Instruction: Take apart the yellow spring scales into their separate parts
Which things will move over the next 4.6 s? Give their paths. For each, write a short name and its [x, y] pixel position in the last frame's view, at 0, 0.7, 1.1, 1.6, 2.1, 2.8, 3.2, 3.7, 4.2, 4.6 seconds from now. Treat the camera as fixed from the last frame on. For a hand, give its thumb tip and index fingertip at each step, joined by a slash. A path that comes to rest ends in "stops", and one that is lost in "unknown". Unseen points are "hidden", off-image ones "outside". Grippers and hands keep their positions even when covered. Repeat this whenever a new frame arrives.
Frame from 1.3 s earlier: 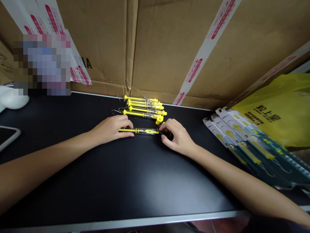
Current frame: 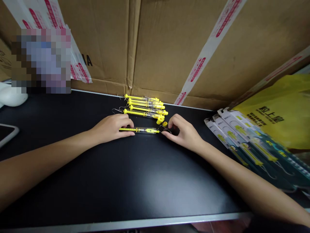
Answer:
yellow scale rod with spring: [129, 129] [129, 130] [130, 131] [133, 130] [134, 130] [136, 130] [133, 129] [132, 128] stops
clear plastic scale tube: [141, 130] [141, 130] [142, 133] [146, 132] [147, 131] [147, 131] [147, 130] [152, 127] [159, 121] [157, 123]
short yellow adjusting screw: [153, 131] [152, 131] [154, 135] [157, 133] [158, 132] [157, 132] [157, 132] [157, 127] [158, 122] [158, 124]
left hand: [133, 134]/[132, 128] [134, 134]/[132, 129] [134, 136]/[134, 131] [132, 133]/[138, 129] [133, 133]/[139, 128] [134, 134]/[137, 128] [135, 133]/[137, 126] stops
right hand: [164, 132]/[170, 129] [169, 132]/[171, 127] [157, 142]/[155, 133] [159, 137]/[158, 134] [160, 136]/[159, 133] [161, 137]/[161, 132] [161, 137]/[161, 132] [169, 127]/[169, 125] [179, 116]/[178, 115] [174, 119]/[176, 118]

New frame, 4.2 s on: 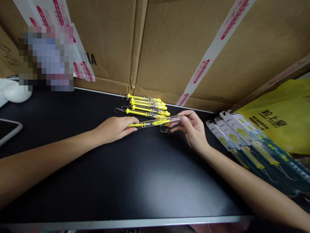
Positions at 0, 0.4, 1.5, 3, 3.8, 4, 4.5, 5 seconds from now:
yellow scale rod with spring: [136, 126] [134, 126] [131, 126] [130, 127] [142, 137] [143, 136] [142, 135] [140, 135]
clear plastic scale tube: [162, 121] [161, 123] [179, 116] [188, 114] [196, 115] stops
short yellow adjusting screw: [160, 122] [161, 124] [155, 126] [148, 133] [157, 147] [159, 149] [164, 140] [159, 139]
left hand: [135, 129]/[138, 125] [136, 129]/[138, 125] [133, 125]/[132, 127] [133, 126]/[132, 127] [141, 138]/[141, 137] [142, 137]/[142, 136] [141, 135]/[142, 135] [145, 141]/[150, 129]
right hand: [182, 117]/[181, 116] [177, 120]/[178, 119] [199, 104]/[192, 105] [190, 119]/[190, 115] [156, 146]/[153, 138] [156, 147]/[154, 140] [159, 141]/[157, 141] [159, 142]/[155, 142]

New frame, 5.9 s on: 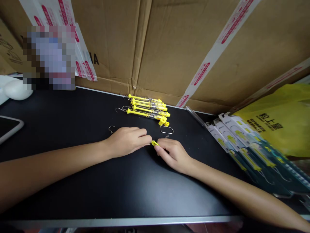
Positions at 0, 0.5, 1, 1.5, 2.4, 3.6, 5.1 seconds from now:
yellow scale rod with spring: hidden hidden hidden hidden [145, 138] [144, 140] [154, 134]
short yellow adjusting screw: [155, 144] [155, 148] [157, 148] [160, 150] [168, 126] [164, 127] [168, 127]
left hand: [147, 142]/[143, 143] [146, 142]/[145, 143] [146, 142]/[145, 143] [147, 141]/[144, 142] [148, 142]/[147, 139] [147, 142]/[146, 139] [145, 138]/[150, 131]
right hand: [156, 147]/[161, 156] [158, 148]/[163, 163] [161, 148]/[166, 165] [163, 150]/[167, 167] [167, 128]/[165, 126] [170, 138]/[168, 136] [172, 131]/[173, 140]

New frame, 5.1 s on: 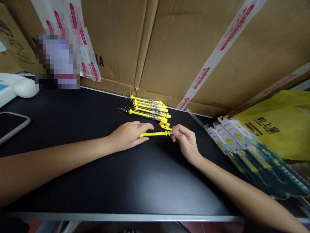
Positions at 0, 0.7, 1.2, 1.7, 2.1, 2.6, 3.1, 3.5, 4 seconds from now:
yellow scale rod with spring: [155, 134] [157, 131] [147, 119] [150, 138] [152, 136] [148, 132] [153, 143] stops
metal wire hook: hidden hidden hidden hidden [155, 144] [163, 136] [162, 140] [159, 140] [157, 139]
left hand: [147, 138]/[151, 131] [148, 124]/[148, 131] [147, 122]/[149, 125] [153, 142]/[154, 141] [152, 137]/[153, 139] [151, 134]/[150, 134] [152, 143]/[152, 145] stops
right hand: [173, 131]/[174, 140] [166, 150]/[167, 151] [159, 154]/[157, 147] [157, 150]/[153, 139] [155, 149]/[153, 146] [160, 142]/[164, 140] [162, 137]/[163, 139] [160, 150]/[159, 149] [157, 149]/[162, 152]

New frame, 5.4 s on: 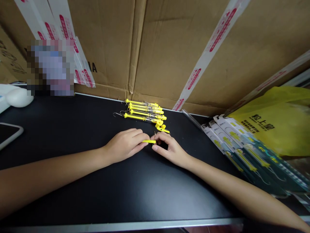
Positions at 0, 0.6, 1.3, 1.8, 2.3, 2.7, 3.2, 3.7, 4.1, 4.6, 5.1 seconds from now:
left hand: [146, 143]/[148, 143] [145, 143]/[148, 135] [145, 146]/[153, 133] [147, 147]/[152, 135] [148, 146]/[150, 136] [148, 146]/[155, 132] [146, 147]/[153, 134] [147, 146]/[152, 133] [146, 145]/[147, 139] [145, 144]/[139, 146] [144, 145]/[140, 145]
right hand: [152, 148]/[151, 144] [152, 146]/[157, 154] [152, 148]/[157, 156] [151, 150]/[156, 158] [150, 149]/[149, 157] [150, 148]/[151, 158] [150, 148]/[150, 157] [150, 147]/[152, 157] [150, 148]/[153, 157] stops

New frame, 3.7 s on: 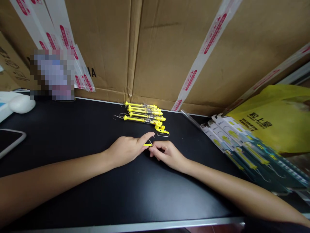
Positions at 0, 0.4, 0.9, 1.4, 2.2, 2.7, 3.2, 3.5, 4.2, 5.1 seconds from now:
yellow scale rod with spring: [146, 145] [146, 145] [147, 144] [148, 145] [152, 144] [149, 147] [150, 148] [148, 145] [142, 139] [147, 144]
metal wire hook: [152, 140] [152, 141] [151, 140] [151, 140] [157, 137] [155, 141] [155, 143] [154, 141] [158, 141] [155, 133]
left hand: [147, 147]/[151, 134] [146, 146]/[147, 140] [145, 145]/[140, 148] [144, 146]/[140, 147] [144, 145]/[141, 147] [143, 147]/[155, 135] [141, 146]/[152, 138] [146, 149]/[150, 139] [142, 141]/[140, 138] [144, 145]/[144, 144]
right hand: [149, 148]/[152, 158] [150, 149]/[153, 158] [149, 149]/[154, 158] [150, 148]/[155, 157] [151, 147]/[151, 156] [150, 151]/[153, 163] [150, 153]/[155, 164] [150, 151]/[155, 162] [152, 151]/[157, 162] [155, 137]/[162, 143]

